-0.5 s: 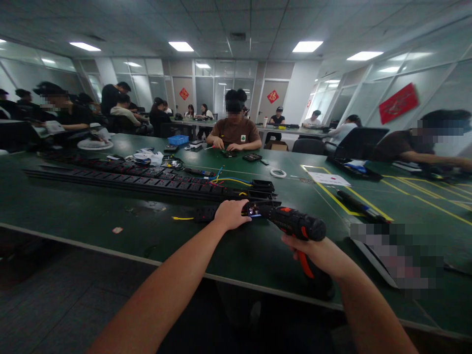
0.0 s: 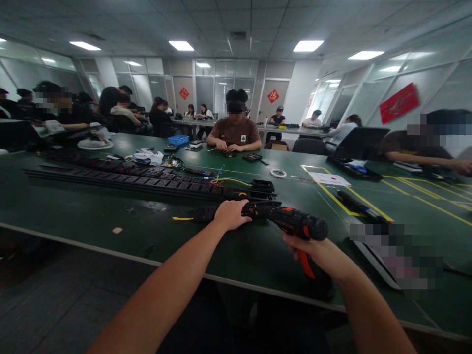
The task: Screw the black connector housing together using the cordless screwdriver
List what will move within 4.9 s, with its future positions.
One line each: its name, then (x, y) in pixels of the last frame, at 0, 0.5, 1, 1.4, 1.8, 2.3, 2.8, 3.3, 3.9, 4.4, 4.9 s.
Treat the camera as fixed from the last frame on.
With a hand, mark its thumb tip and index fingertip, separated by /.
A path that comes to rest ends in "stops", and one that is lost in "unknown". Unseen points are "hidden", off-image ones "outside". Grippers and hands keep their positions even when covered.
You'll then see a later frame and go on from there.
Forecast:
right hand: (284, 237)/(286, 240) (282, 242)/(282, 241) (283, 241)/(286, 243) (289, 244)/(288, 242) stops

